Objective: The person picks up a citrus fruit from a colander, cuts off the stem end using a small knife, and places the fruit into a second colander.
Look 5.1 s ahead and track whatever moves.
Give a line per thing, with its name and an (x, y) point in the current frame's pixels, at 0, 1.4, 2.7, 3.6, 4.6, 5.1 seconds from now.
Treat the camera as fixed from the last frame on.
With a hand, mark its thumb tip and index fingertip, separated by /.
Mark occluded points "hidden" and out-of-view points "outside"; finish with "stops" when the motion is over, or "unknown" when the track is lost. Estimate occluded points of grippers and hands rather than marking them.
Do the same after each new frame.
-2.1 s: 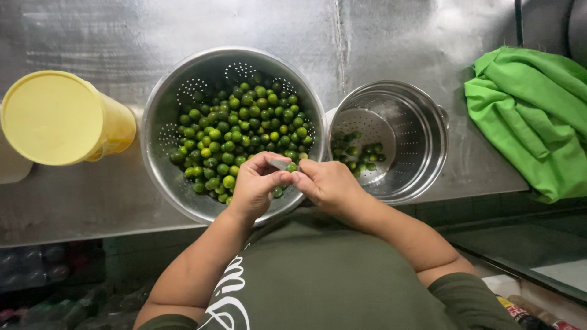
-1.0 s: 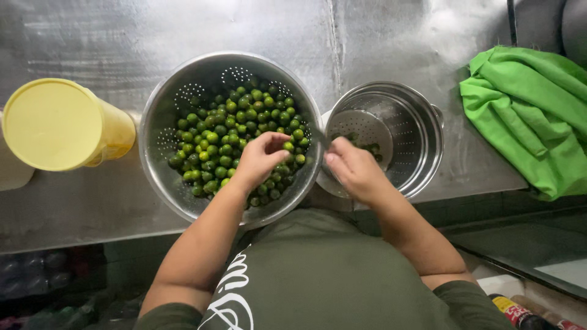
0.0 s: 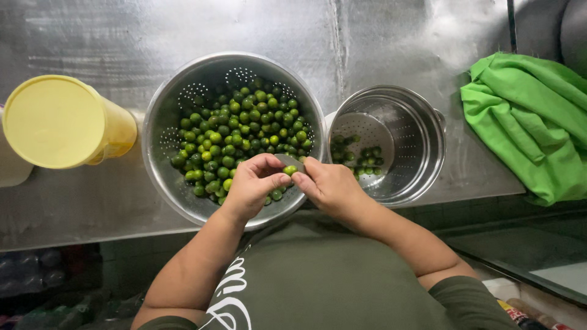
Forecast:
small knife: (297, 165) (322, 146) (293, 174) (330, 148) (297, 166) (293, 168)
left hand: (286, 178)/(284, 167) (301, 166)/(304, 152) (291, 182)/(296, 167) (263, 145)/(265, 143) (284, 183)/(286, 171) (287, 177)/(291, 164)
right hand: (295, 177)/(306, 176) (330, 158)/(328, 152) (299, 183)/(309, 182) (323, 167)/(336, 165) (292, 185)/(305, 181) (295, 179)/(306, 181)

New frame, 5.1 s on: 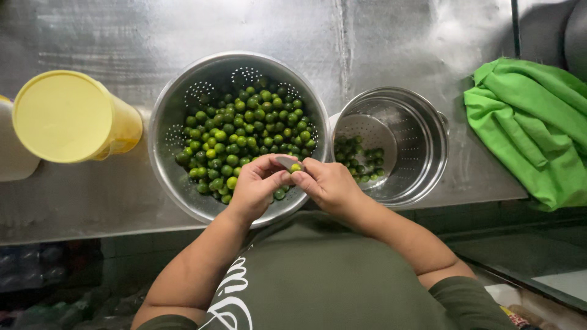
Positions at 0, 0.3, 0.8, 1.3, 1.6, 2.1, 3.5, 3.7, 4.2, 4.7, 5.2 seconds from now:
small knife: (293, 165) (346, 129) (338, 142) (307, 153) (299, 159) (299, 159) (367, 138) (363, 140) (305, 155) (295, 161) (296, 165)
small green citrus fruit: (295, 169) (319, 153) hidden hidden hidden hidden hidden hidden hidden hidden hidden
small green citrus fruit: hidden hidden hidden hidden hidden hidden hidden hidden (290, 166) (289, 173) (291, 178)
left hand: (287, 174)/(292, 161) (316, 159)/(316, 145) (298, 162)/(292, 150) (289, 170)/(292, 155) (283, 176)/(286, 160) (282, 176)/(285, 161) (349, 164)/(351, 148) (303, 156)/(303, 149) (287, 174)/(288, 153) (280, 178)/(282, 163) (285, 186)/(287, 170)
right hand: (295, 176)/(307, 178) (334, 146)/(346, 147) (332, 156)/(342, 157) (306, 171)/(313, 163) (294, 179)/(306, 168) (292, 179)/(306, 169) (358, 148)/(367, 153) (355, 151)/(362, 155) (311, 169)/(312, 162) (291, 184)/(301, 171) (291, 187)/(302, 173)

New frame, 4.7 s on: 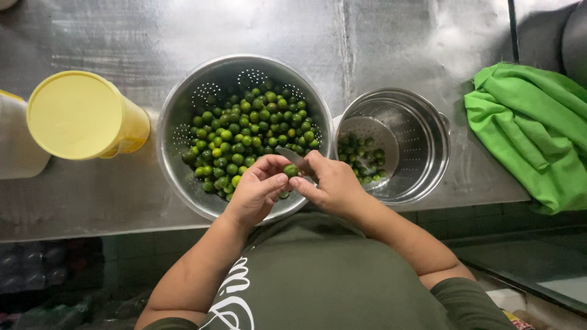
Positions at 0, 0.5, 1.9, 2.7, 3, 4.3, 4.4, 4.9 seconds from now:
small knife: (297, 159) (298, 163) (373, 127) (297, 151) (296, 158) (349, 140) (356, 135) (338, 147)
small green citrus fruit: hidden hidden hidden (282, 159) (287, 167) (320, 158) hidden hidden
left hand: (282, 176)/(284, 161) (287, 185)/(289, 168) (350, 161)/(353, 147) (280, 167)/(280, 149) (282, 175)/(285, 160) (323, 168)/(322, 152) (343, 167)/(342, 152) (258, 148)/(251, 137)
right hand: (293, 182)/(303, 169) (293, 185)/(304, 171) (363, 138)/(371, 145) (298, 169)/(303, 162) (293, 175)/(301, 167) (334, 157)/(349, 156) (342, 152)/(356, 154) (329, 162)/(343, 164)

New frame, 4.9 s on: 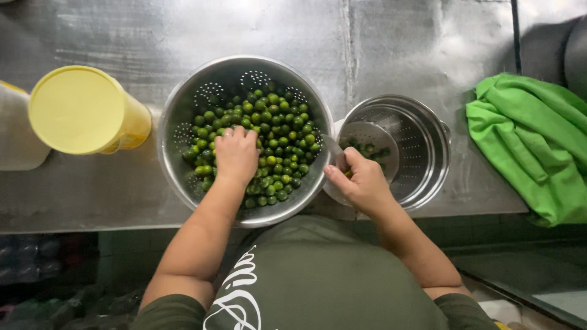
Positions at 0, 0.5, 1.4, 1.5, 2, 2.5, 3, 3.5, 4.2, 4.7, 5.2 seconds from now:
small knife: (338, 154) (303, 162) (297, 174) (295, 176) (358, 146) (336, 155) (294, 162) (297, 174) (297, 176) (361, 140) (338, 152)
small green citrus fruit: hidden (292, 170) (295, 183) (297, 181) (345, 171) hidden hidden hidden hidden hidden hidden
small green citrus fruit: hidden hidden hidden hidden hidden hidden (283, 169) (290, 185) (298, 181) (339, 164) hidden
left hand: (259, 153)/(253, 142) (285, 180)/(290, 161) (289, 192)/(296, 180) (290, 189)/(297, 177) (339, 179)/(341, 161) (242, 158)/(242, 150) (276, 173)/(280, 159) (282, 188)/(287, 178) (287, 185)/(291, 175) (334, 171)/(334, 155) (253, 172)/(247, 163)
right hand: (329, 168)/(343, 171) (300, 178)/(306, 170) (297, 191)/(309, 187) (297, 190)/(309, 188) (347, 159)/(353, 163) (328, 168)/(338, 170) (292, 179)/(297, 170) (292, 193)/(304, 183) (296, 189)/(309, 188) (348, 156)/(357, 159) (334, 167)/(339, 165)

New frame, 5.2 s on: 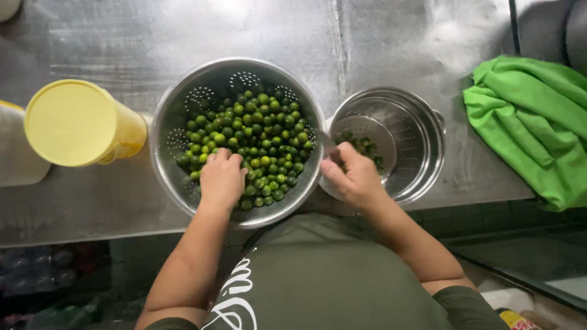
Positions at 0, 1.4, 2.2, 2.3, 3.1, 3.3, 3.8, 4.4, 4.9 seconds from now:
small knife: (328, 147) (283, 179) (338, 148) (335, 147) (288, 163) (287, 167) (285, 176) (331, 144) (337, 147)
small green citrus fruit: hidden hidden hidden hidden (281, 175) (283, 179) (281, 184) (308, 163) hidden
left hand: (247, 171)/(240, 163) (281, 189)/(282, 176) (309, 165)/(312, 156) (278, 158)/(279, 151) (275, 181)/(278, 167) (277, 186)/(281, 173) (276, 190)/(278, 174) (310, 171)/(308, 158) (271, 152)/(266, 145)
right hand: (324, 162)/(331, 159) (287, 189)/(299, 189) (328, 162)/(341, 164) (327, 160)/(337, 162) (287, 182)/(295, 171) (286, 188)/(299, 177) (285, 193)/(297, 189) (317, 161)/(331, 161) (326, 161)/(339, 162)

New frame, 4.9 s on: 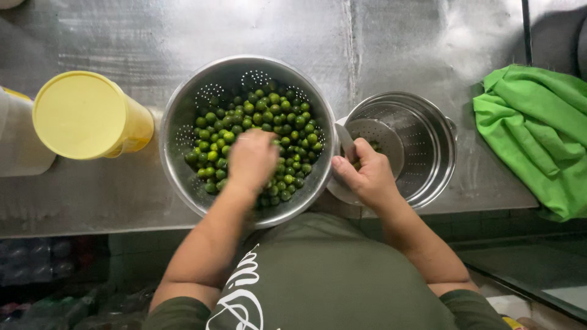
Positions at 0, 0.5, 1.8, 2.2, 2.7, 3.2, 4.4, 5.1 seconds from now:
small knife: (348, 146) (297, 158) (290, 175) (343, 141) (341, 147) (301, 161) (293, 167) (350, 139)
small green citrus fruit: hidden hidden hidden hidden hidden (286, 164) (292, 176) (334, 165)
left hand: (279, 149)/(275, 141) (282, 168)/(282, 156) (289, 185)/(292, 172) (331, 169)/(331, 154) (284, 184)/(282, 172) (283, 173)/(287, 160) (284, 179)/(283, 170) (334, 171)/(334, 158)
right hand: (335, 159)/(348, 161) (299, 175)/(304, 167) (296, 185)/(305, 186) (332, 156)/(342, 156) (332, 161)/(342, 160) (305, 176)/(308, 170) (293, 180)/(304, 181) (342, 150)/(348, 155)

